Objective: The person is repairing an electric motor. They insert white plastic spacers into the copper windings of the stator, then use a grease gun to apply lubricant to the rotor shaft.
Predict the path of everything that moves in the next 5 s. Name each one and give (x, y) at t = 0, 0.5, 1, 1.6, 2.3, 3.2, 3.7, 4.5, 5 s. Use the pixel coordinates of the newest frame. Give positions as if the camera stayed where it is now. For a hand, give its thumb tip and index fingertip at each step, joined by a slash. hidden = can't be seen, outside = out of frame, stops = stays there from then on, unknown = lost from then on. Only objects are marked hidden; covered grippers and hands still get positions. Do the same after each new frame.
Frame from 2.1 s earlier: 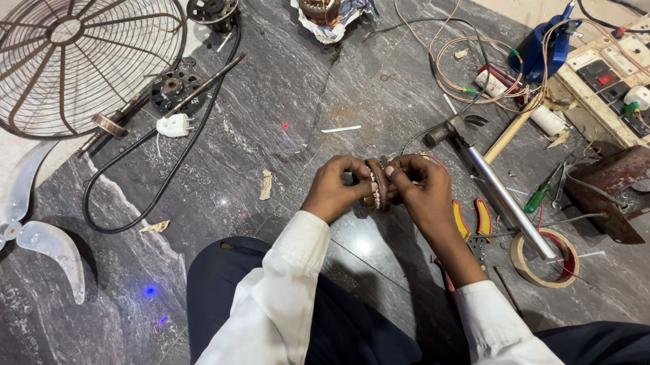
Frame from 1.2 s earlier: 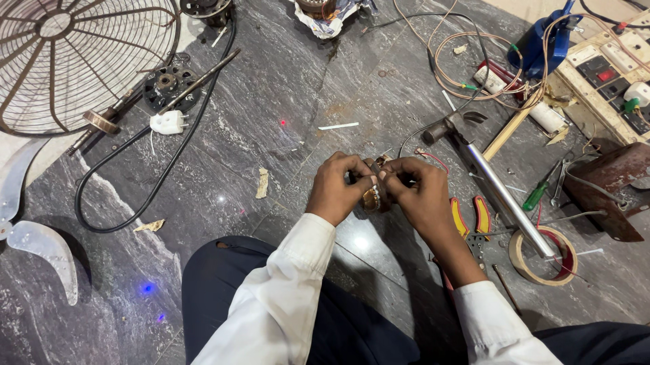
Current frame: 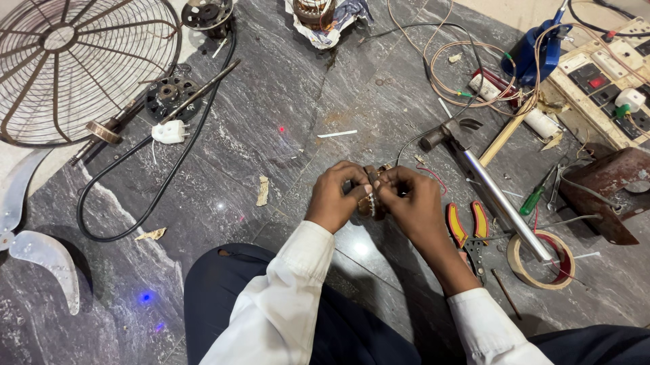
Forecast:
left hand: (371, 189)/(365, 187) (368, 192)/(364, 187) (371, 191)/(364, 187) (370, 191)/(364, 188) (370, 190)/(364, 187) (373, 189)/(366, 186) (363, 176)/(355, 175) (368, 160)/(352, 142) (365, 173)/(362, 170)
right hand: (379, 185)/(383, 184) (383, 183)/(386, 186) (383, 180)/(384, 183) (383, 184)/(390, 184) (385, 182)/(388, 184) (383, 185)/(388, 189) (385, 178)/(388, 184) (384, 172)/(385, 179) (458, 168)/(467, 172)

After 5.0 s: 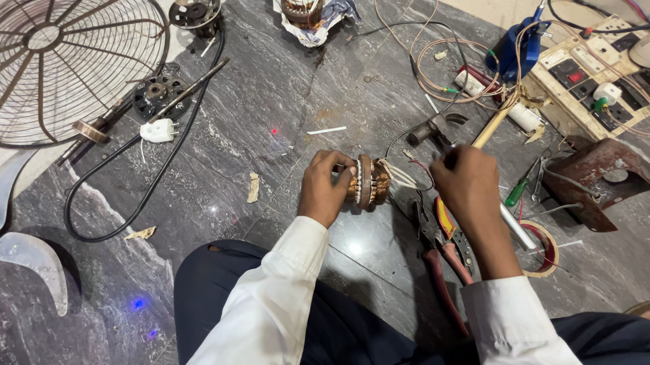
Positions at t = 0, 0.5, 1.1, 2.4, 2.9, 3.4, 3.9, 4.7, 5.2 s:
copper-wound motor stator with lead wires: (366, 181) (367, 181) (364, 182) (363, 184) (357, 177) (357, 164) (405, 146) (505, 153) (479, 143)
left hand: (352, 170)/(349, 168) (352, 167)/(349, 165) (350, 158)/(346, 159) (349, 168)/(348, 167) (335, 159)/(346, 156) (322, 160)/(336, 151) (366, 178)/(356, 138) (437, 179)/(432, 151) (384, 160)/(364, 170)
right hand: (440, 164)/(450, 168) (435, 166)/(441, 164) (357, 211)/(364, 159) (407, 174)/(412, 153) (384, 172)/(384, 161) (398, 149)/(364, 153) (418, 177)/(431, 88) (544, 208)/(546, 66) (540, 190)/(515, 65)

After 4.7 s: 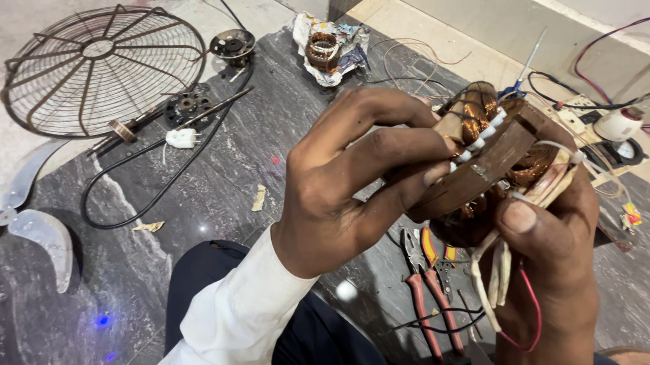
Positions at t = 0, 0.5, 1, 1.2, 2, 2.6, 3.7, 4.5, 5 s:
copper-wound motor stator with lead wires: (479, 162) (463, 158) (468, 153) (463, 148) (439, 155) (441, 156) (431, 173) (391, 184) (374, 197)
left hand: (433, 175)/(432, 153) (399, 156)/(383, 164) (264, 207)/(234, 187) (391, 186)/(328, 140) (388, 156)/(387, 149) (369, 146)/(366, 154) (404, 171)/(413, 160) (372, 169)/(384, 172) (362, 185)/(368, 188)
right hand: (502, 195)/(510, 115) (499, 182)/(490, 112) (503, 175)/(513, 113) (504, 166)/(505, 115) (443, 180)/(484, 127) (462, 178)/(488, 127) (473, 170)/(439, 152) (418, 177)/(403, 175) (406, 191)/(411, 201)

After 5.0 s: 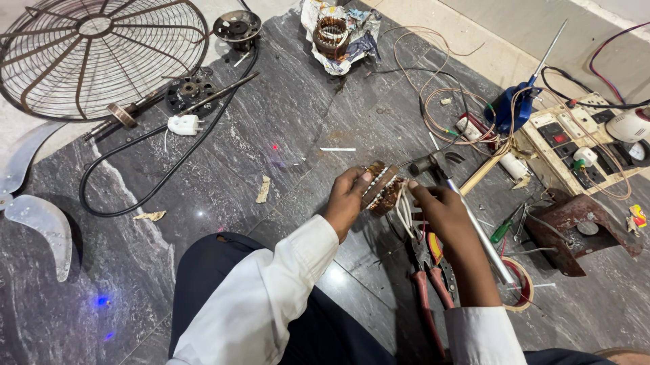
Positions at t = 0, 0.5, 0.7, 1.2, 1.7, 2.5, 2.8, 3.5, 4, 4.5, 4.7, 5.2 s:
copper-wound motor stator with lead wires: (380, 189) (370, 196) (365, 193) (373, 196) (374, 196) (375, 198) stops
left hand: (369, 175)/(374, 179) (360, 181)/(365, 185) (353, 178)/(360, 183) (359, 183)/(365, 187) (361, 188)/(363, 184) (366, 190)/(367, 190) (366, 188)/(365, 191) (363, 192)/(364, 195) (364, 193)/(361, 198) (363, 194)/(363, 196) stops
right hand: (414, 184)/(417, 194) (424, 189)/(416, 174) (438, 198)/(431, 189) (398, 204)/(391, 189) (389, 218)/(393, 186) (390, 223)/(387, 194) (401, 224)/(383, 192) (386, 200)/(390, 192) (385, 201)/(396, 194) (385, 206)/(398, 192) (386, 206)/(395, 188) (385, 206)/(394, 189)

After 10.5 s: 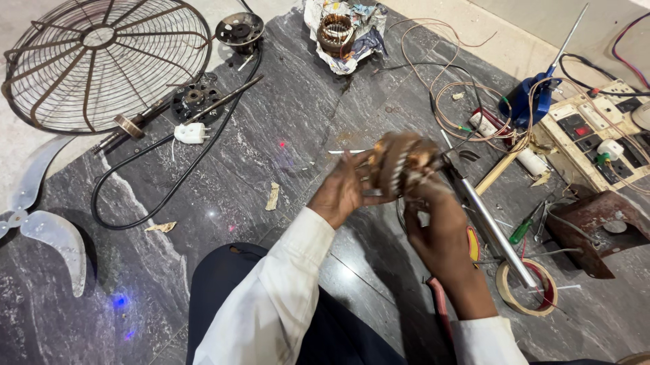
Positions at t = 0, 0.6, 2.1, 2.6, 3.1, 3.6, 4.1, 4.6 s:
copper-wound motor stator with lead wires: (403, 166) (363, 178) (356, 181) (365, 186) (362, 186) (361, 189) (352, 188) (353, 191)
left hand: (344, 152)/(381, 150) (349, 186)/(367, 142) (374, 177)/(343, 157) (383, 188)/(358, 165) (378, 190)/(355, 169) (378, 196)/(349, 164) (363, 176)/(336, 164) (356, 170)/(336, 165)
right hand: (408, 205)/(414, 188) (425, 214)/(406, 190) (416, 216)/(424, 204) (401, 244)/(406, 236) (354, 289)/(360, 284) (357, 287)/(361, 284) (424, 284)/(434, 276) (413, 287)/(415, 264)

